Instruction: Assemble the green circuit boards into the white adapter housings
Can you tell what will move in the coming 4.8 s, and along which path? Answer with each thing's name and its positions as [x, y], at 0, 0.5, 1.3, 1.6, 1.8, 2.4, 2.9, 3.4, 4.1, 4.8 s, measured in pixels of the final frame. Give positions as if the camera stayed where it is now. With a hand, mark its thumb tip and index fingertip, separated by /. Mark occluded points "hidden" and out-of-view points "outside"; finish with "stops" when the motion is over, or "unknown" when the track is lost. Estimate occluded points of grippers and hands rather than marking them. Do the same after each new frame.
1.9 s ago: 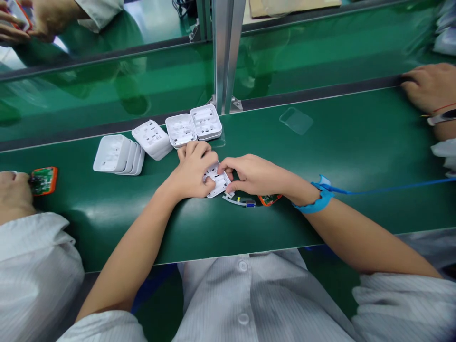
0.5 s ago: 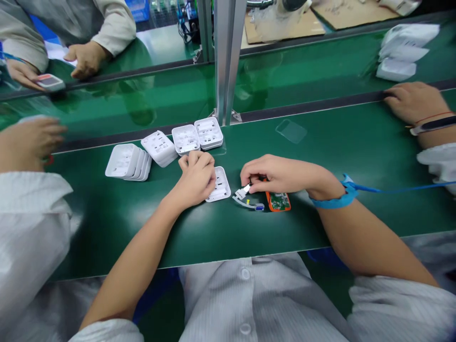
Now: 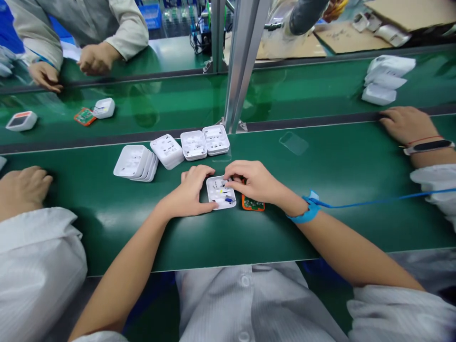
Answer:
white adapter housing: [221, 192] [223, 195] [222, 194] [224, 192] [224, 192] [222, 195] [226, 193] [228, 193] [229, 189] [326, 86]
green circuit board in orange frame: [253, 202] [247, 204] hidden hidden hidden hidden hidden hidden [245, 200] [308, 88]
left hand: [218, 203]/[218, 175] [221, 206]/[224, 185] [229, 213]/[219, 184] [228, 210]/[218, 186] [228, 210]/[218, 186] [228, 209]/[219, 188] [228, 212]/[219, 186] [227, 208]/[222, 186] [224, 198]/[228, 178] [223, 196]/[224, 168]
right hand: [226, 182]/[226, 182] [226, 182]/[227, 191] [224, 192]/[228, 196] [226, 190]/[230, 196] [226, 189]/[228, 196] [222, 190]/[228, 200] [234, 196]/[239, 197] [230, 189]/[236, 188] [230, 195]/[237, 184] [292, 83]/[302, 80]

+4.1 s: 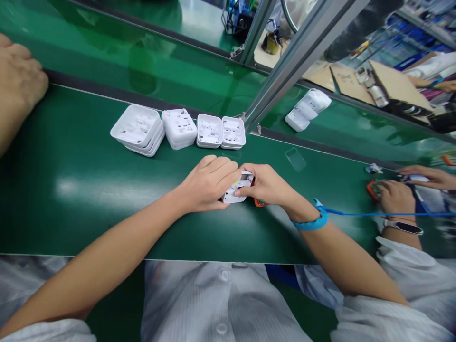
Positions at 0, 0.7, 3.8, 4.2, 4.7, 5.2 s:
white adapter housing: [238, 186] [416, 80] [214, 63] stops
green circuit board in orange frame: [260, 201] [327, 113] hidden hidden [188, 50] [188, 50]
stack of white housings: [308, 109] [308, 109] hidden [269, 199] [265, 217] [260, 218]
left hand: [231, 194]/[242, 175] [228, 191]/[238, 163] [224, 187]/[237, 166] [240, 217]/[245, 157] [241, 232]/[252, 202] [236, 229]/[243, 212]
right hand: [235, 192]/[245, 183] [313, 102]/[321, 103] unknown

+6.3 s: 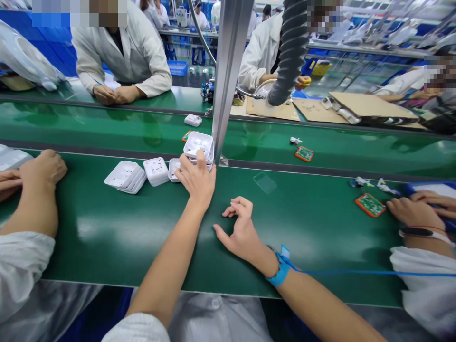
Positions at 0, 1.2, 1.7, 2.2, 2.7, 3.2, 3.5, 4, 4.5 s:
green circuit board in orange frame: [304, 154] [279, 147] [218, 209] [218, 219] [224, 224] [228, 222] [231, 222] stops
left hand: [211, 166]/[198, 152] [234, 212]/[236, 203] [219, 186]/[223, 186] [221, 200]/[222, 192] [226, 210]/[232, 196] [227, 204]/[222, 195] [226, 198]/[222, 189] [226, 201]/[222, 196] [227, 204]/[223, 199]
right hand: [220, 225]/[230, 204] [267, 151]/[281, 140] [217, 216]/[233, 187] [225, 203]/[226, 198] [222, 202]/[223, 194] [233, 196]/[233, 192] [232, 196]/[230, 193] [228, 200]/[224, 202] [229, 202]/[225, 205]

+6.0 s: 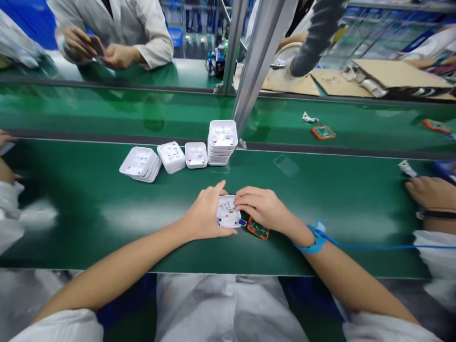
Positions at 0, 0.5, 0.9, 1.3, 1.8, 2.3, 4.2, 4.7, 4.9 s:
green circuit board in orange frame: [258, 227] [238, 213] hidden hidden hidden hidden [276, 109] [235, 113] [235, 113]
white adapter housing: [228, 211] [222, 212] [221, 214] [218, 215] [216, 216] [215, 220] [290, 115] [265, 112] [265, 112]
green circuit board in orange frame: hidden hidden hidden hidden hidden [333, 134] [333, 134] [315, 121] [307, 126]
left hand: [236, 236]/[229, 185] [232, 237]/[228, 212] [233, 241]/[229, 213] [232, 239]/[227, 216] [233, 240]/[228, 214] [232, 239]/[228, 212] [217, 202]/[221, 182] [221, 209]/[227, 195] [224, 215]/[227, 195]
right hand: [239, 205]/[235, 209] [226, 216]/[231, 211] [228, 213]/[232, 222] [230, 213]/[232, 222] [228, 213]/[232, 225] [226, 215]/[229, 224] [274, 120]/[277, 121] [300, 129]/[311, 125] [292, 127]/[304, 124]

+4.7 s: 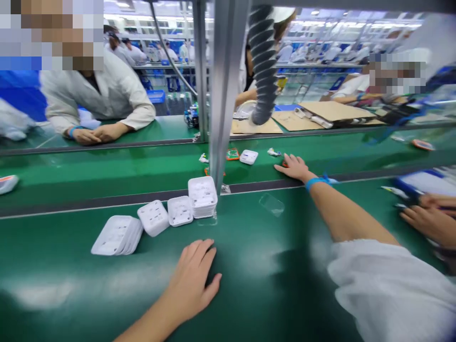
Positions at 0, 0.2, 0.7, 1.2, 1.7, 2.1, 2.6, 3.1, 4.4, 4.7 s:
green circuit board in orange frame: [287, 161] [282, 168] [234, 290] [227, 322] [233, 290] [231, 293] [233, 301] [262, 311] hidden hidden
left hand: [216, 274]/[221, 254] [221, 282]/[221, 253] [215, 267]/[217, 251] [224, 270]/[220, 265] [231, 255]/[229, 244] [229, 255]/[229, 254] [227, 259]/[222, 248] [216, 235]/[209, 218] [239, 305]/[225, 272] [239, 303]/[224, 279]
right hand: [278, 166]/[286, 161] [270, 166]/[279, 163] [225, 265]/[235, 228] [224, 258]/[230, 251] [235, 248]/[231, 250] [233, 249]/[230, 253] [230, 254]/[228, 259] [233, 260]/[233, 269] [229, 268]/[233, 272] [225, 281]/[233, 278]

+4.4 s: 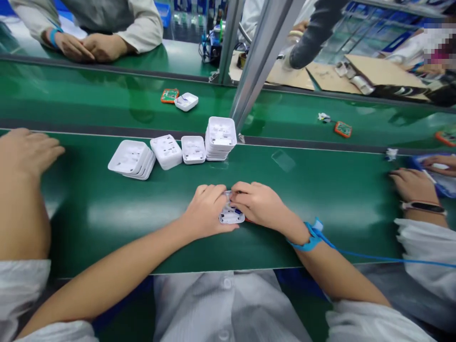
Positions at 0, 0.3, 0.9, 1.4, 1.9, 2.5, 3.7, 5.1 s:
green circuit board in orange frame: hidden hidden hidden hidden [245, 194] [243, 194] [253, 203] [283, 157]
white adapter housing: [231, 209] [230, 211] [230, 209] [228, 210] [233, 207] [232, 209] [230, 209] [270, 137]
left hand: [236, 227]/[228, 204] [237, 225]/[226, 210] [234, 232]/[227, 208] [234, 230]/[226, 208] [233, 231]/[226, 208] [233, 227]/[227, 210] [228, 218]/[231, 205] [225, 213]/[229, 195]
right hand: [233, 200]/[234, 206] [228, 209]/[234, 209] [230, 205]/[233, 211] [230, 206]/[232, 213] [241, 210]/[245, 210] [240, 207]/[243, 217] [254, 221]/[246, 191] [260, 141]/[267, 139]

